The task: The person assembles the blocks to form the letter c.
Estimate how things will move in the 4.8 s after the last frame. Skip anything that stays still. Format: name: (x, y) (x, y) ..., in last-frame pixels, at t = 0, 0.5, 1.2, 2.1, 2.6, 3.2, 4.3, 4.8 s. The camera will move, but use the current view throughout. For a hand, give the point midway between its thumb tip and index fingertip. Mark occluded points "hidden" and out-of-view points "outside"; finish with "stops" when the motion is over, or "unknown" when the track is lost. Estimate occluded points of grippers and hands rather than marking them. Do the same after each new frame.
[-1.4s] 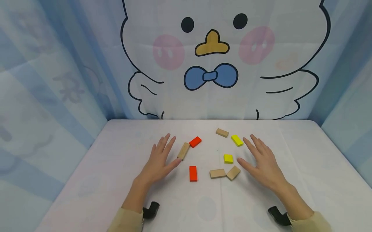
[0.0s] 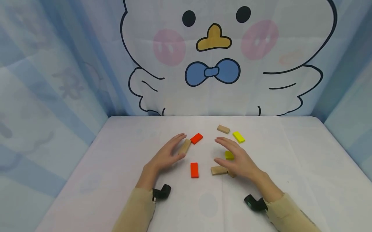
long wooden block: (185, 147) (185, 147) (185, 147) (185, 148) (190, 152) (192, 153) stops
red rectangular block: (194, 170) (194, 170) (194, 170) (195, 170) (199, 168) stops
left hand: (187, 144) (189, 144) (186, 147) (187, 148) (191, 151) (193, 151) stops
right hand: (216, 149) (203, 157) (196, 167) (196, 170) (201, 169) stops

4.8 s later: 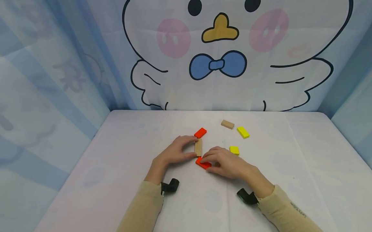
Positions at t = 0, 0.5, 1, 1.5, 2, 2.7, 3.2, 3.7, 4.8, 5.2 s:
right hand: (204, 166) (209, 163) (222, 165) (222, 167) (219, 170) (218, 171) (218, 170) (223, 165) (240, 166) (239, 166)

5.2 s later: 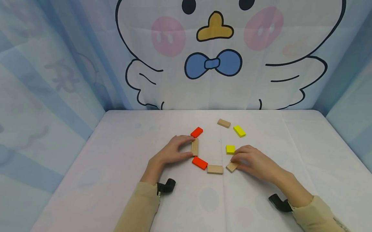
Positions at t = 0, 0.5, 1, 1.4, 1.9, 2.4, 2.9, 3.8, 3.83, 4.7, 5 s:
right hand: (235, 165) (232, 166) (231, 166) (231, 162) (234, 152) (232, 151) (237, 154) (236, 156) (236, 156) (229, 138) (217, 130)

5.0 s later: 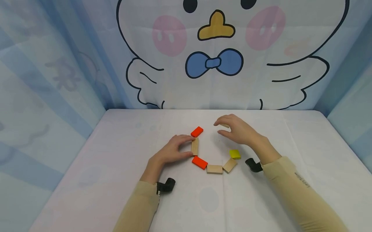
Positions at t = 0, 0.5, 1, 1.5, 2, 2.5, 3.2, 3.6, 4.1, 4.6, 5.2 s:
wooden rectangular block: (225, 125) (225, 125) (225, 125) (225, 125) (225, 125) (225, 125) (225, 125) (225, 125) (222, 123) (220, 126) (213, 129)
right hand: (218, 130) (201, 128) (197, 132) (198, 132) (201, 132) (201, 132) (212, 120) (219, 119) (223, 124) (220, 126) (214, 129)

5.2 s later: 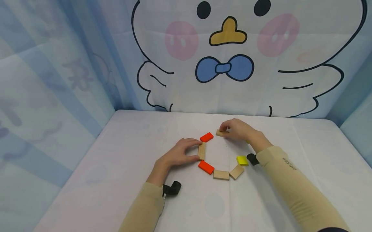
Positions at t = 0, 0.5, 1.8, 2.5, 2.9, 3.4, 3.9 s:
yellow rectangular block: (249, 139) (249, 139) (249, 139) (248, 137) (248, 137) (244, 137) (238, 138)
right hand: (222, 134) (219, 135) (230, 130) (244, 135) (246, 138) (244, 139) (238, 139)

